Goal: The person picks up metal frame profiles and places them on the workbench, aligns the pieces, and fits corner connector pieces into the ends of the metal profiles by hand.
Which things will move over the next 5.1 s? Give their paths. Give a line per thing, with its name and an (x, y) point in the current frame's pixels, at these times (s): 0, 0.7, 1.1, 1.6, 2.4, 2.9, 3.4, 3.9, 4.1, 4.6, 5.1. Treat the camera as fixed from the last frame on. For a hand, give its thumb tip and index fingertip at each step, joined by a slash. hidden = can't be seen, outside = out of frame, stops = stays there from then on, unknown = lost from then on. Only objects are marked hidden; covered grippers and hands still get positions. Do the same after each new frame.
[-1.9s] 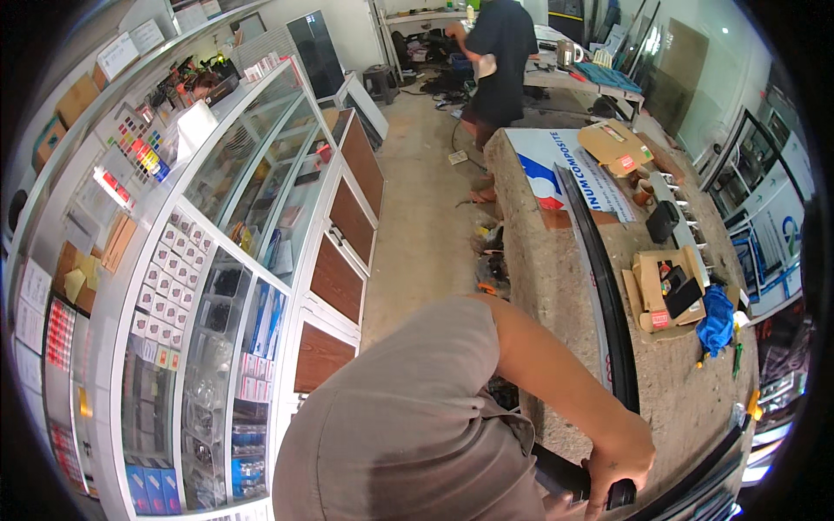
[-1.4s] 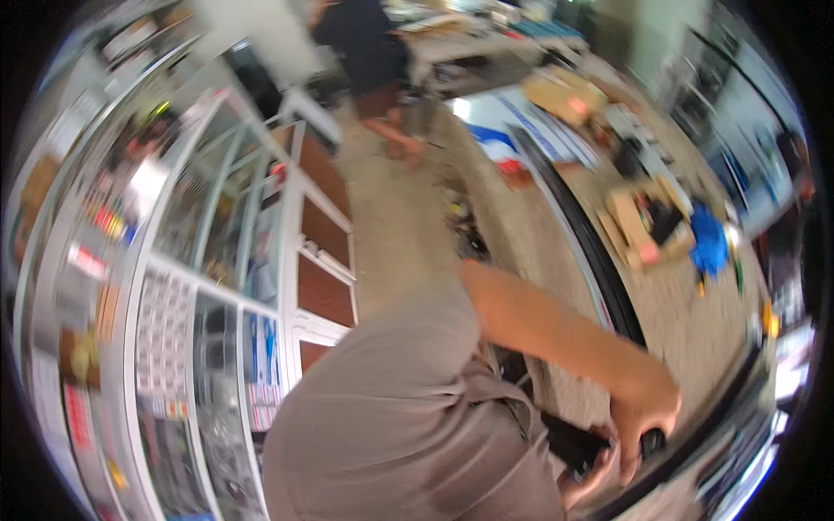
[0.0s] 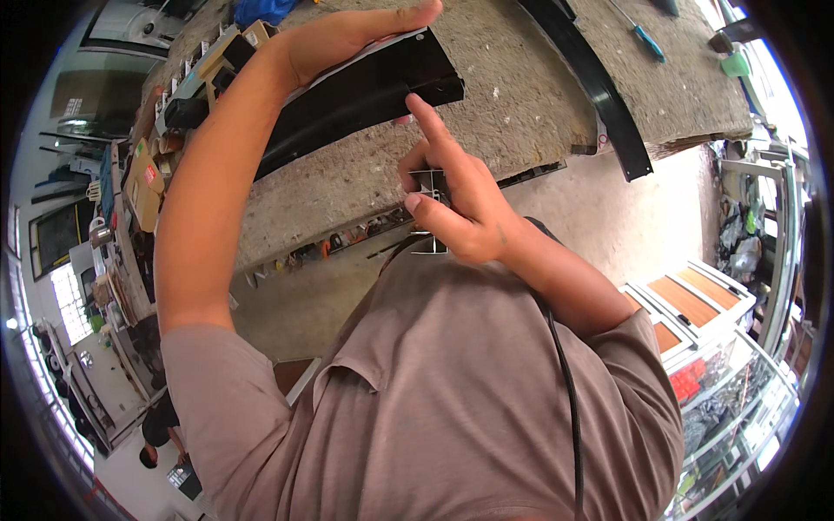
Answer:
long black aluminium channel profile: (339, 112) (351, 110) (347, 115) (393, 103) (243, 244) (250, 271) (393, 277) (420, 286) (440, 295) (454, 298) (462, 292)
black ribbed aluminium profile with blue film: (430, 193) (440, 188) (439, 188) (458, 207) (443, 223) (449, 243) (458, 260) (464, 271) hidden hidden hidden
left hand: (428, 11)/(424, 45) (488, 10)/(450, 85) (450, 17)/(444, 70) (413, 133)/(403, 105) (411, 252)/(380, 156) (390, 293)/(376, 218) (373, 302)/(377, 234) (397, 305)/(403, 244) (413, 312)/(420, 248) (411, 312)/(425, 238) (427, 304)/(445, 227)
right hand: (423, 202)/(417, 95) (426, 199)/(434, 94) (421, 200)/(427, 98) (442, 255)/(436, 135) (427, 268)/(426, 185) (434, 281)/(435, 211) (433, 290)/(440, 215) (432, 306)/(435, 226) (430, 310)/(433, 233) (437, 320)/(439, 235) (436, 309)/(444, 227)

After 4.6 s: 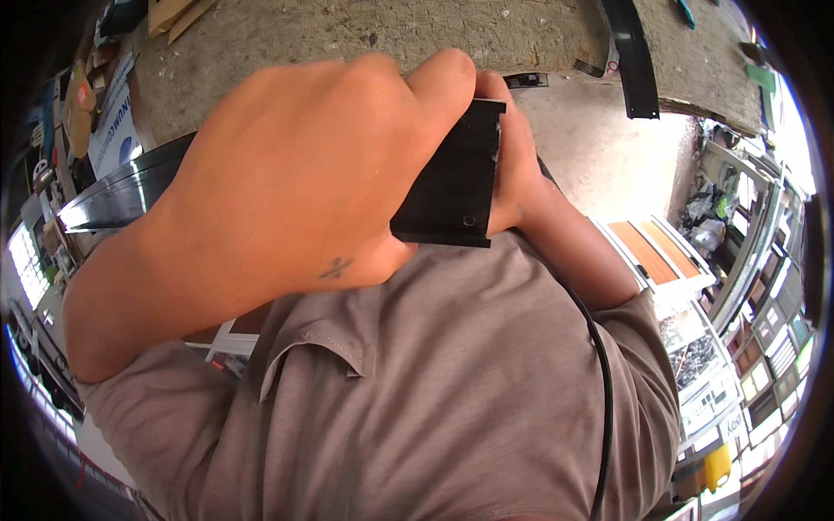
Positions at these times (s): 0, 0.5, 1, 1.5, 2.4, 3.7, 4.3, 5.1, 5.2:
long black aluminium channel profile: (446, 185) (462, 176) (462, 166) (438, 167) (373, 153) (293, 165) (322, 172) (427, 182) (452, 184)
black ribbed aluminium profile with blue film: hidden hidden hidden hidden (430, 166) (362, 147) (388, 154) (441, 99) hidden
left hand: (375, 203)/(411, 88) (401, 190)/(447, 74) (407, 176)/(452, 54) (383, 182)/(410, 82) (353, 186)/(375, 72) (315, 194)/(338, 61) (322, 193)/(349, 68) (375, 198)/(412, 79) (374, 195)/(409, 89)
right hand: (411, 217)/(428, 93) (411, 201)/(441, 78) (423, 190)/(440, 69) (417, 191)/(425, 77) (375, 188)/(387, 79) (364, 163)/(363, 76) (376, 162)/(390, 80) (403, 176)/(422, 83) (435, 205)/(433, 63)

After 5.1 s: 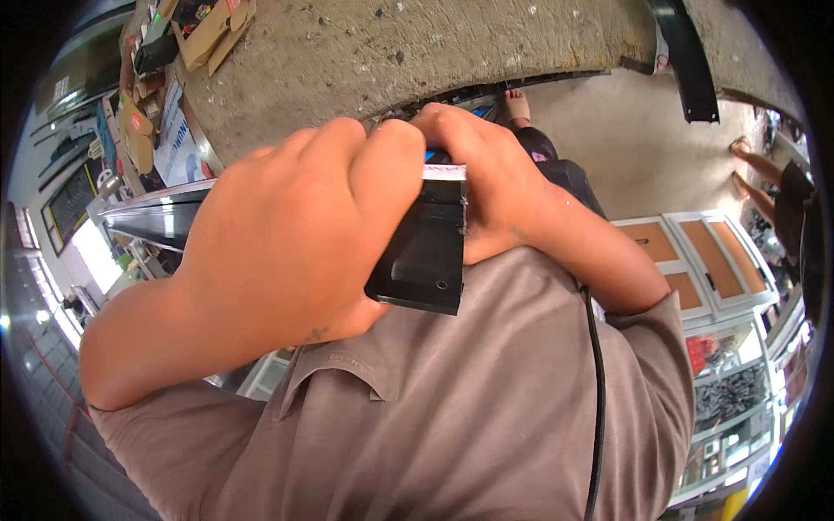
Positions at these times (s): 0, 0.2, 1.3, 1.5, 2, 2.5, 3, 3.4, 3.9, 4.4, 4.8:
long black aluminium channel profile: (414, 254) (437, 257) (262, 192) (294, 169) (315, 226) (296, 262) (299, 236) (250, 216) (256, 114) (240, 150) (255, 109)
black ribbed aluminium profile with blue film: (439, 154) hidden hidden hidden hidden (491, 163) (502, 133) (510, 162) (428, 93) (415, 178) (419, 122)
left hand: (377, 261)/(385, 161) (376, 260)/(381, 173) (437, 237)/(384, 131) (179, 242)/(211, 186) (162, 301)/(163, 200) (164, 324)/(163, 236) (186, 346)/(162, 195) (168, 251)/(175, 190) (181, 180)/(184, 153) (210, 171)/(212, 129) (210, 122)/(221, 99)
right hand: (412, 231)/(409, 147) (439, 260)/(412, 129) (554, 286)/(583, 171) (560, 274)/(596, 158) (532, 275)/(561, 147) (516, 296)/(543, 174) (530, 291)/(579, 146) (464, 266)/(461, 104) (389, 176)/(418, 74) (454, 191)/(506, 62) (361, 170)/(384, 22)

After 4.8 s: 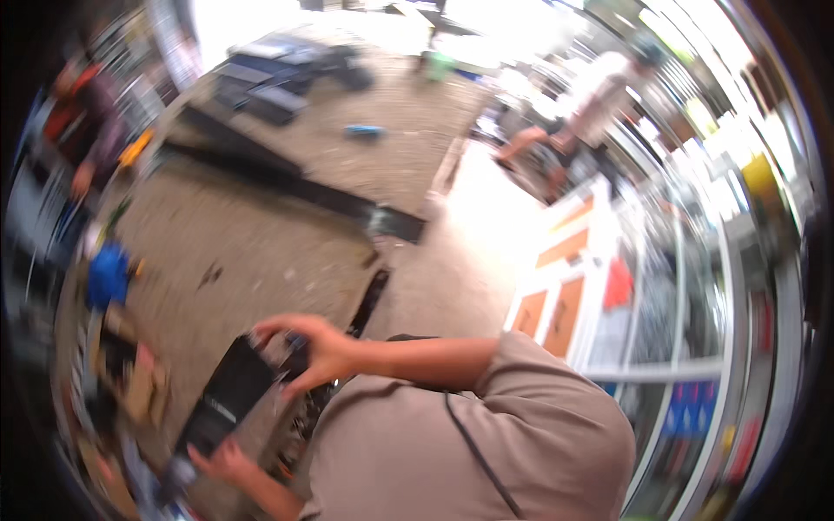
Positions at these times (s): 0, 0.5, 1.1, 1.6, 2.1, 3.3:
long black aluminium channel profile: (208, 423) (248, 381) (229, 417) (238, 412) (191, 463) (213, 462)
black ribbed aluminium profile with blue film: (294, 357) (283, 368) (297, 390) (299, 370) (309, 368) hidden
left hand: (183, 435)/(180, 421) (269, 403)/(232, 352) (275, 437)/(205, 387) (275, 430)/(210, 378) (294, 435)/(248, 385) (320, 411)/(272, 360)
right hand: (288, 394)/(258, 324) (285, 409)/(269, 359) (299, 417)/(280, 354) (309, 404)/(285, 336) (314, 403)/(279, 346) (322, 412)/(283, 359)

